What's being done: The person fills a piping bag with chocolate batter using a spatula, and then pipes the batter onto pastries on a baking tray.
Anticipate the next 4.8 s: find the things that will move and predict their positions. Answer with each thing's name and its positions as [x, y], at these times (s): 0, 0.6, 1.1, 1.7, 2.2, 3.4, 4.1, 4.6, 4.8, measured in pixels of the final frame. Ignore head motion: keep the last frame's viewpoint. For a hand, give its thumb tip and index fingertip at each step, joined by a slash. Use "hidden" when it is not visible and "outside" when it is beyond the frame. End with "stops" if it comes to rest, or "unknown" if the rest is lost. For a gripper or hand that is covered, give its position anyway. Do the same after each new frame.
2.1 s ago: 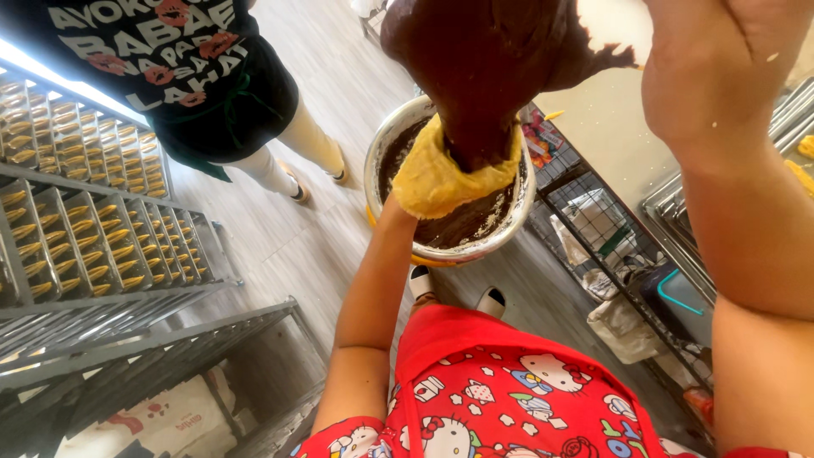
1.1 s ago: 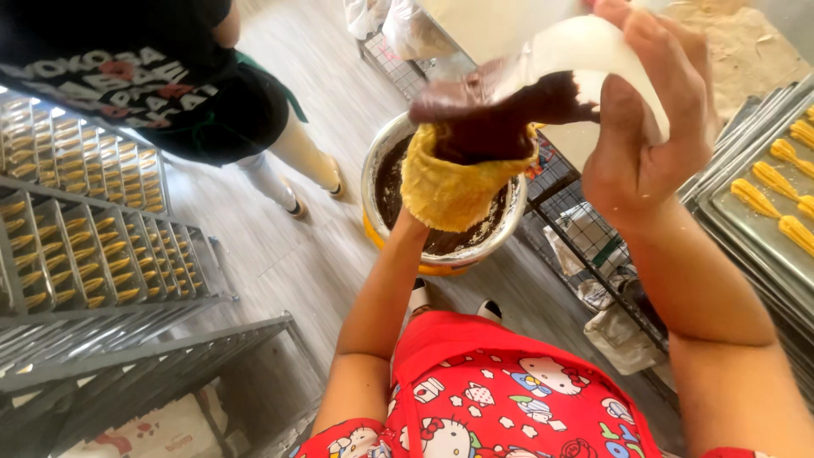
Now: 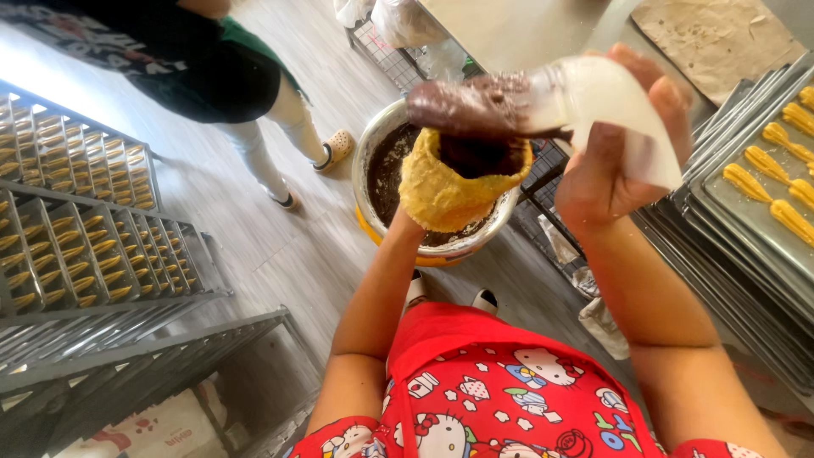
yellow-rimmed piping bag: [463, 170] [445, 155] [444, 154] [421, 195] [404, 174] [420, 155] [423, 171] [425, 167] [436, 171]
white plastic scraper spatula: [572, 108] [593, 149] [669, 57] hidden hidden [588, 51] [553, 43] [547, 57] [545, 58]
left hand: [504, 176]/[462, 124] [485, 174]/[445, 117] [469, 179]/[429, 124] [402, 202]/[396, 158] [378, 191]/[370, 153] [413, 158]/[394, 122] [407, 170]/[397, 130] [422, 157]/[404, 129] [407, 142]/[417, 124]
right hand: [608, 120]/[666, 87] [643, 157]/[672, 144] [713, 36]/[721, 11] [458, 193]/[449, 184] [449, 215]/[440, 206] [637, 26]/outside [617, 16]/outside [611, 36]/[612, 19] [608, 43]/[603, 18]

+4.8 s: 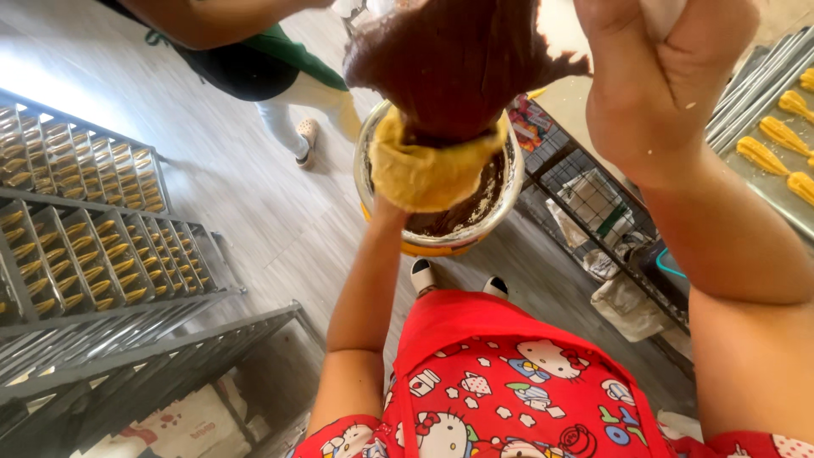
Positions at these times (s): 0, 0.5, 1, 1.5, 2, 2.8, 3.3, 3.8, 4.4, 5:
yellow-rimmed piping bag: [435, 159] [434, 163] [440, 167] [433, 166] [430, 142] [428, 158] [402, 167] [380, 140] [343, 126] [383, 147]
white plastic scraper spatula: [541, 32] [553, 36] [541, 68] [528, 117] [611, 134] hidden hidden hidden [479, 176] [561, 24]
left hand: [404, 131]/[413, 112] [439, 150]/[427, 104] [463, 175]/[445, 124] [448, 161]/[427, 106] [416, 150]/[404, 103] [413, 199]/[392, 143] [360, 184]/[370, 147] [332, 165]/[332, 130] [312, 115]/[287, 73] [439, 160]/[396, 89]
right hand: [608, 11]/outside [617, 9]/outside [590, 66]/[634, 7] [578, 123]/[637, 116] [652, 159]/[725, 132] [513, 100]/[511, 80] [454, 189]/[448, 180] [442, 191]/[435, 184] [482, 160]/[470, 151] [578, 17]/outside

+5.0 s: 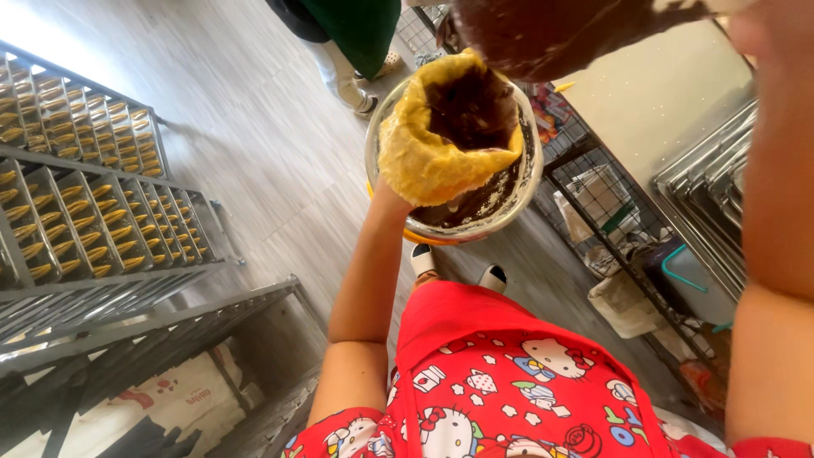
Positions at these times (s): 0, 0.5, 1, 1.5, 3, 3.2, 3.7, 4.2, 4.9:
yellow-rimmed piping bag: [450, 130] [470, 154] [486, 154] [516, 169] [512, 153] [517, 155] [508, 174] [497, 148] [475, 154]
white plastic scraper spatula: [655, 15] [677, 16] [706, 16] [691, 89] [714, 179] [725, 175] [669, 146] [714, 181] [701, 80]
left hand: [511, 149]/[472, 69] [537, 172]/[524, 128] [563, 164]/[515, 86] [580, 177]/[546, 120] [512, 163]/[510, 100] [540, 180]/[536, 102] [523, 179]/[515, 114] [480, 155]/[483, 95] [474, 177]/[456, 120]

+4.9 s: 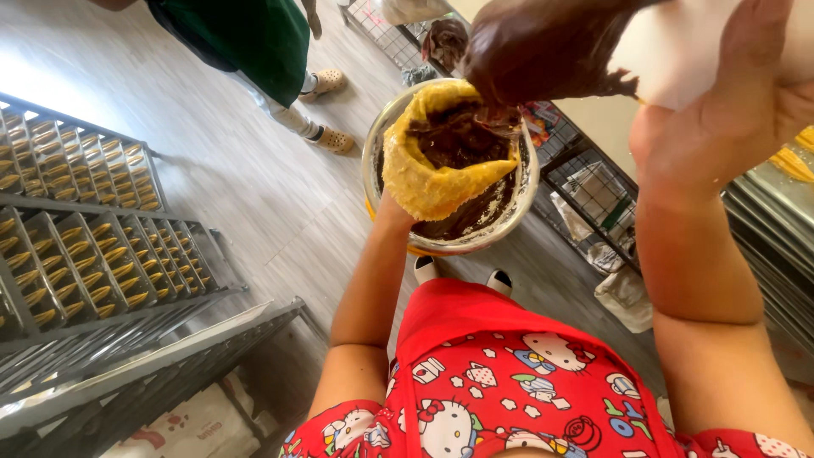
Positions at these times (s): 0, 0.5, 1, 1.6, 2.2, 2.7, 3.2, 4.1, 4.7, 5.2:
yellow-rimmed piping bag: [448, 150] [443, 156] [448, 155] [440, 153] [445, 156] [431, 148] [409, 152] [399, 134] [409, 130] [422, 158]
white plastic scraper spatula: [636, 48] [566, 131] [650, 104] [542, 113] [641, 36] [570, 67] [530, 142] [492, 213] [559, 76] [518, 44]
left hand: [448, 172]/[427, 119] [431, 152]/[433, 113] [441, 171]/[431, 118] [438, 169]/[431, 118] [438, 167]/[427, 119] [403, 170]/[398, 116] [361, 158]/[379, 115] [351, 140]/[368, 109] [411, 134]/[391, 88] [464, 163]/[424, 107]
right hand: [720, 33]/outside [616, 126]/[679, 106] [711, 108]/[741, 80] [588, 122]/[519, 86] [659, 71]/[625, 15] [613, 49]/[597, 28] [451, 162]/[447, 154] [467, 187]/[462, 188] [581, 52]/[559, 27] [583, 18]/[570, 3]

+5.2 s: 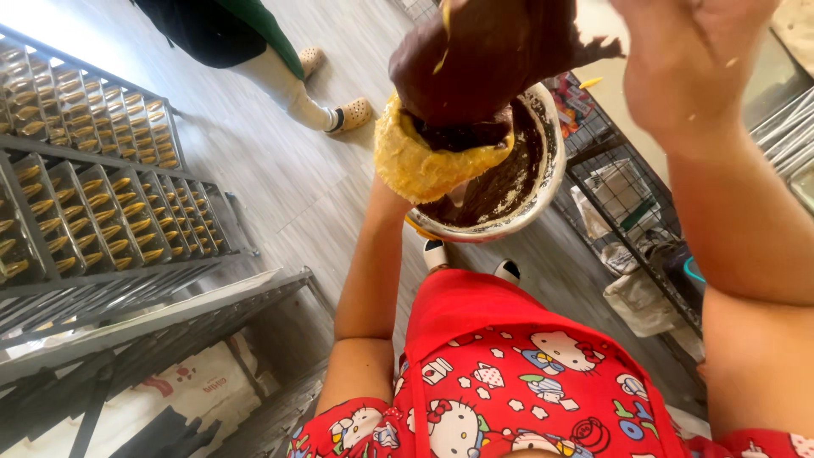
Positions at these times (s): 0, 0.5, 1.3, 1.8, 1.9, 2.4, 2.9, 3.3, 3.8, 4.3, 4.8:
yellow-rimmed piping bag: [441, 146] [444, 137] [451, 141] [445, 141] [437, 141] [444, 127] [441, 145] [427, 130] [449, 135] [452, 135] [443, 148]
white plastic scraper spatula: [566, 28] [636, 26] [601, 47] [541, 88] [520, 102] [593, 112] [515, 131] [590, 126] [557, 76] [561, 23] [528, 74]
left hand: [487, 156]/[450, 89] [478, 152]/[434, 75] [452, 138]/[431, 88] [418, 123]/[420, 77] [415, 121]/[420, 75] [429, 117]/[424, 79] [426, 134]/[425, 80] [417, 119]/[425, 66] [419, 117]/[428, 84] [422, 129]/[434, 78] [409, 136]/[428, 97]
right hand: [648, 3]/outside outside [656, 23]/outside [609, 71]/[686, 33] [586, 95]/[651, 76] [646, 113]/[726, 71] [591, 89]/[670, 57] [631, 124]/[714, 98] [618, 61]/outside [588, 30]/[577, 9] [490, 159]/[486, 140]

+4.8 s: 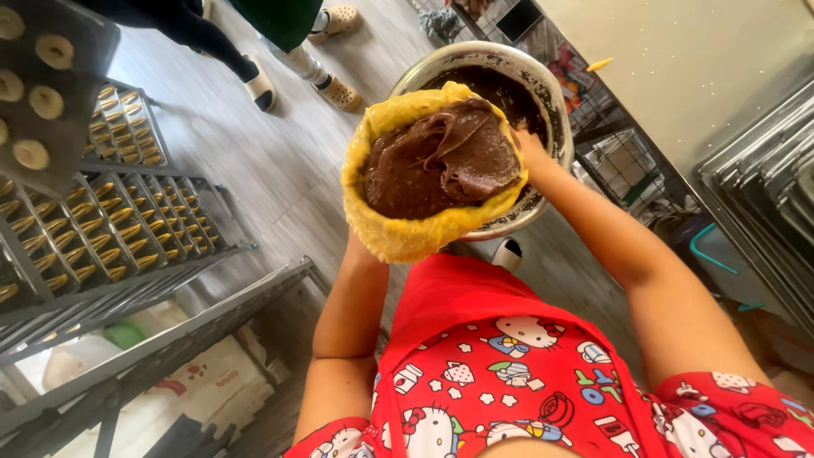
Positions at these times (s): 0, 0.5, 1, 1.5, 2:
yellow-rimmed piping bag: [434, 169] [424, 156] [408, 134] [406, 140] [419, 151]
white plastic scraper spatula: [527, 98] [492, 154] [461, 206] stops
left hand: [396, 160]/[415, 111] [388, 165]/[396, 107] [396, 153]/[372, 100] [374, 135]/[378, 95] [411, 178]/[400, 110]
right hand: [487, 149]/[483, 128] [462, 151]/[456, 132] [510, 142]/[486, 138] [492, 151]/[472, 151] [515, 148]/[491, 142]

